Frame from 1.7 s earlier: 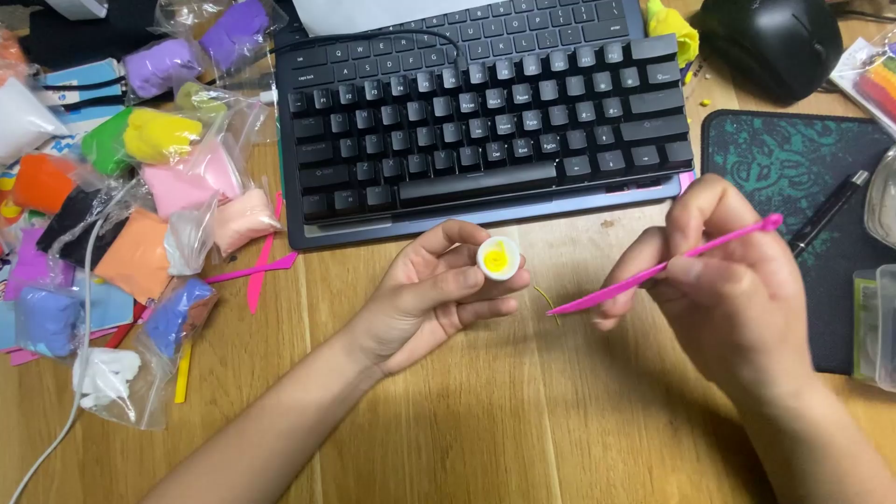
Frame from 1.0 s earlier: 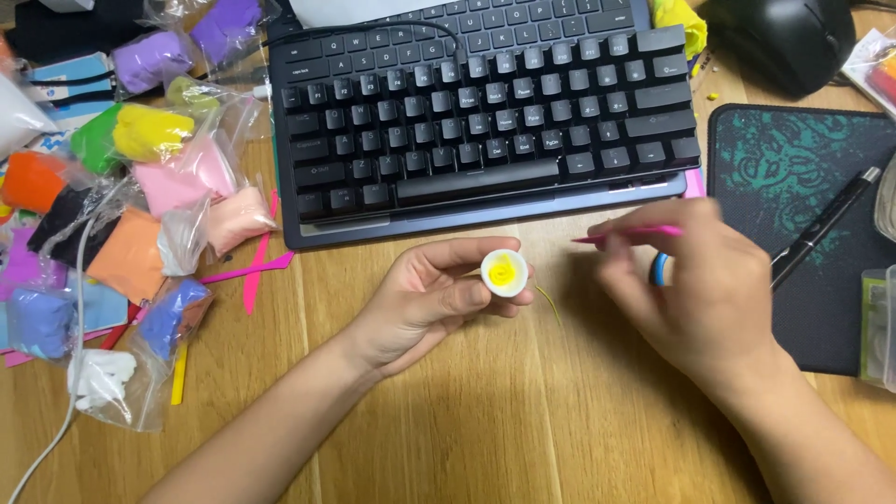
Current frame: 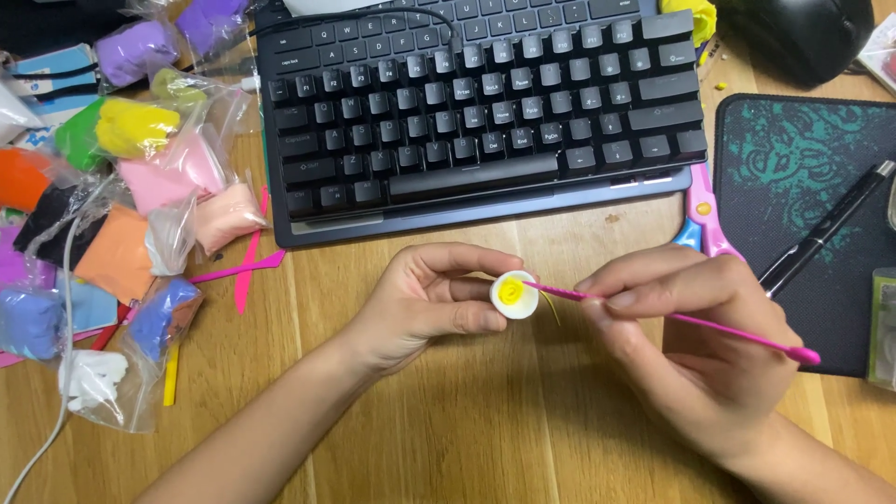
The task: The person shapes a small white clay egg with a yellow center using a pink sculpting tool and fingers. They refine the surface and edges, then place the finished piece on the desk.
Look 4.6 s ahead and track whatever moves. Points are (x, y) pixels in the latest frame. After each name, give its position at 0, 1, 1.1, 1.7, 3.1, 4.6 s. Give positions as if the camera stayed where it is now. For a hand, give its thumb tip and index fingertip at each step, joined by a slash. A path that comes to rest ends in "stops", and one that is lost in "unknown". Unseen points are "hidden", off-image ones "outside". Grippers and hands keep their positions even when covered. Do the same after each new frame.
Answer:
white clay egg with yellow center: (514, 294) (513, 214) stops
pink sculpting tool: (669, 316) (650, 225) (642, 224) (631, 223) stops
left hand: (501, 329)/(516, 267) (497, 242)/(512, 182) (499, 239)/(513, 179) (498, 242)/(515, 182) (495, 239)/(518, 187) (489, 233)/(518, 186)
right hand: (602, 309)/(635, 308) (596, 211)/(646, 212) (587, 211)/(639, 208) (577, 215)/(625, 208) stops

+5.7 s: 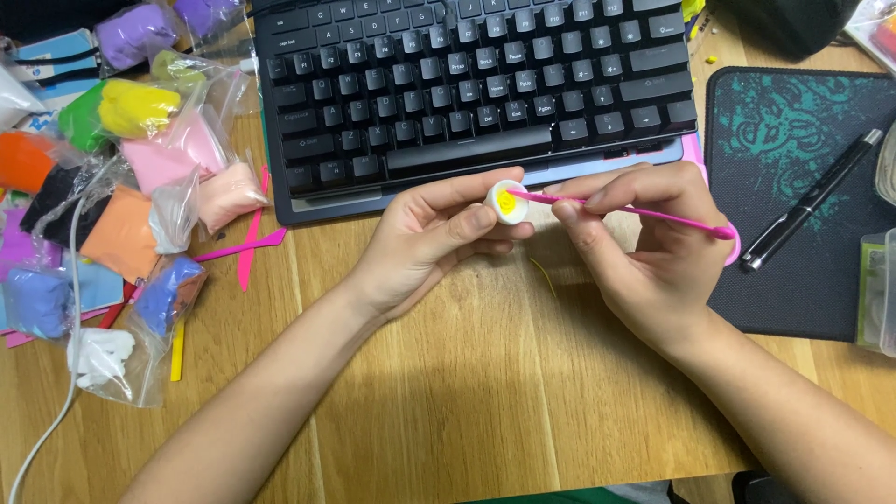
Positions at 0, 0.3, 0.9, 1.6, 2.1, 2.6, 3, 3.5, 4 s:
white clay egg with yellow center: (508, 202) (509, 203) (512, 207) (503, 207) (489, 212) (491, 204) (496, 204) (493, 217) (494, 218)
pink sculpting tool: (623, 210) (628, 217) (627, 219) (849, 98) (795, 160) (787, 150) stops
left hand: (491, 217)/(518, 174) (493, 220)/(518, 173) (495, 221)/(525, 177) (481, 206)/(510, 185) (466, 189)/(504, 202) (468, 202)/(496, 182) (478, 221)/(493, 179) (475, 213)/(484, 198) (473, 214)/(486, 196)
right hand: (568, 207)/(602, 207) (566, 206)/(601, 213) (565, 208)/(600, 211) (804, 75)/(790, 55) (796, 191)/(809, 111) (568, 282)/(576, 262) (543, 281)/(559, 273) (543, 274)/(553, 277) (539, 272)/(552, 275)

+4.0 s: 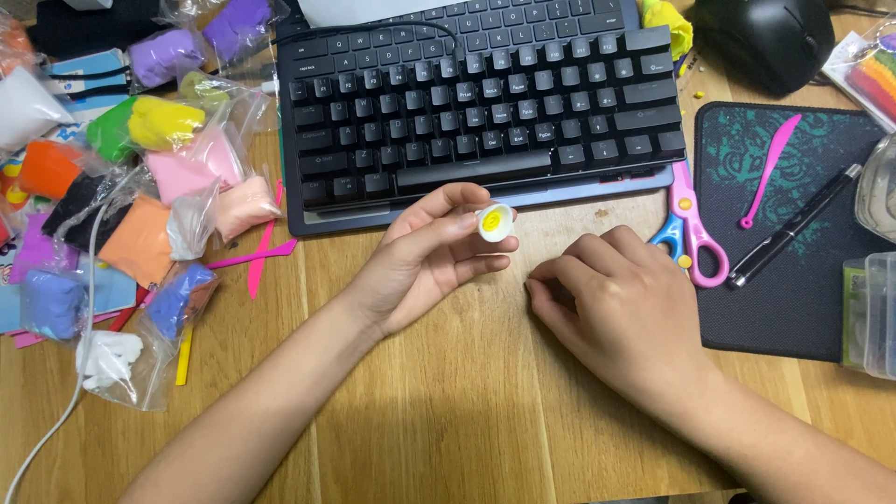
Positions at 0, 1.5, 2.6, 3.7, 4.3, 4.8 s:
white clay egg with yellow center: (494, 223) (485, 221) (470, 228) (461, 219) (458, 215) (455, 215)
thin yellow clay strand: hidden hidden (517, 288) (484, 320) (481, 314) (479, 308)
left hand: (475, 218)/(487, 203) (466, 216)/(478, 198) (446, 225)/(465, 201) (436, 216)/(453, 194) (432, 213)/(447, 189) (430, 215)/(445, 189)
right hand: (535, 276)/(548, 279) (524, 292)/(531, 280) (517, 260)/(521, 255) (529, 274)/(528, 233) (492, 305)/(499, 308) (494, 302)/(503, 307)

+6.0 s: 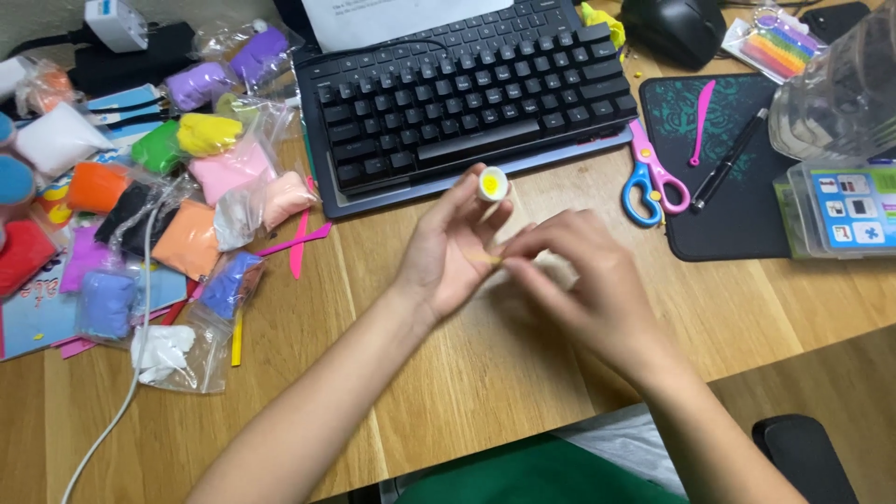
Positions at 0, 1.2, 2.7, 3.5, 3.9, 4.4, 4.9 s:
thin yellow clay strand: (484, 259) (468, 255) hidden hidden hidden (455, 256) (456, 259)
right hand: (507, 264)/(507, 259) (490, 261)/(487, 244) (459, 272)/(451, 262) (464, 261)/(461, 249) (460, 252)/(460, 259) (479, 266)/(456, 235) (481, 268)/(470, 247)

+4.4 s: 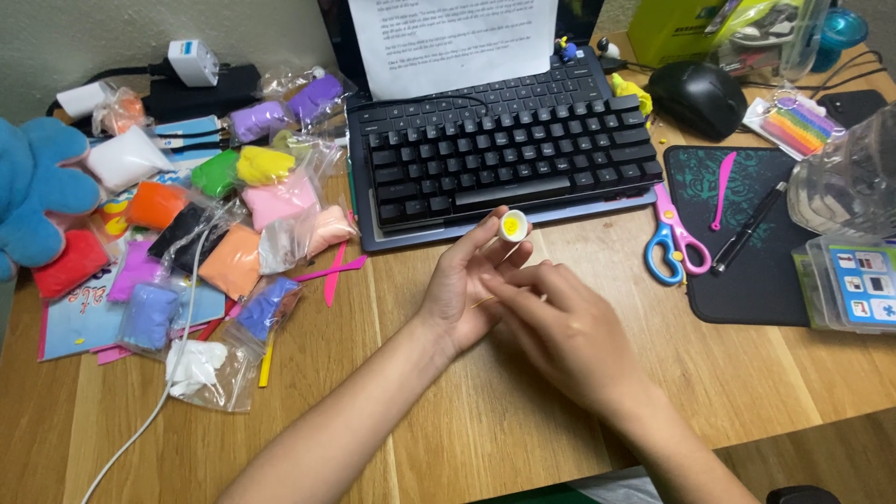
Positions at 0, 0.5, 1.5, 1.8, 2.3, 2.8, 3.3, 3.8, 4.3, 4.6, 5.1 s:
white clay egg with yellow center: (512, 225) (517, 228) (516, 231) (513, 229) (525, 220) (517, 214) (528, 216) (545, 223) (555, 232) (558, 238) (551, 230)
thin yellow clay strand: (483, 301) (483, 304) (527, 284) (559, 220) hidden hidden hidden (567, 227) (570, 230) (571, 231) (566, 247)
left hand: (498, 219)/(504, 213) (499, 227)/(509, 213) (498, 220)/(519, 210) (498, 216)/(519, 207) (509, 218)/(518, 204) (508, 217)/(516, 199) (519, 225)/(521, 204) (533, 235)/(539, 209) (546, 244)/(554, 219) (551, 249)/(556, 227) (540, 238)/(550, 216)
right hand: (504, 312)/(485, 281) (506, 314)/(497, 294) (534, 291)/(533, 282) (565, 222)/(564, 218) (585, 248)/(586, 242) (584, 244)/(586, 239) (586, 220)/(588, 218) (577, 225)/(578, 227) (575, 227)/(578, 226) (575, 229)/(578, 228) (575, 248)/(576, 241)

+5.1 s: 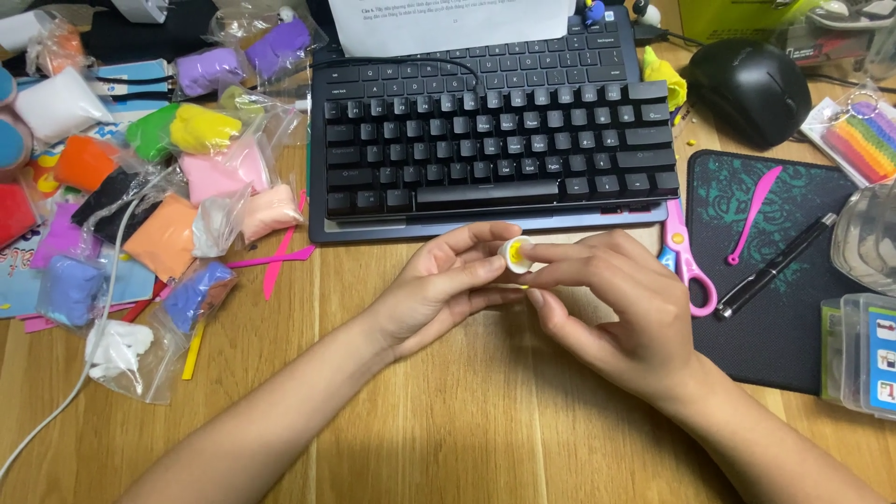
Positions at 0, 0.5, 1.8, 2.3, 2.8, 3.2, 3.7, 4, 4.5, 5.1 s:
thin yellow clay strand: (524, 287) (521, 291) (533, 275) (538, 270) hidden hidden hidden hidden (545, 261) (545, 253)
right hand: (534, 289)/(536, 283) (533, 292)/(530, 288) (544, 281)/(545, 274) (545, 261)/(547, 263) (539, 262)/(547, 261) (535, 261)/(545, 264) (538, 260)/(543, 261) (538, 259)/(545, 258) (553, 256)/(563, 262) (550, 257)/(553, 246)

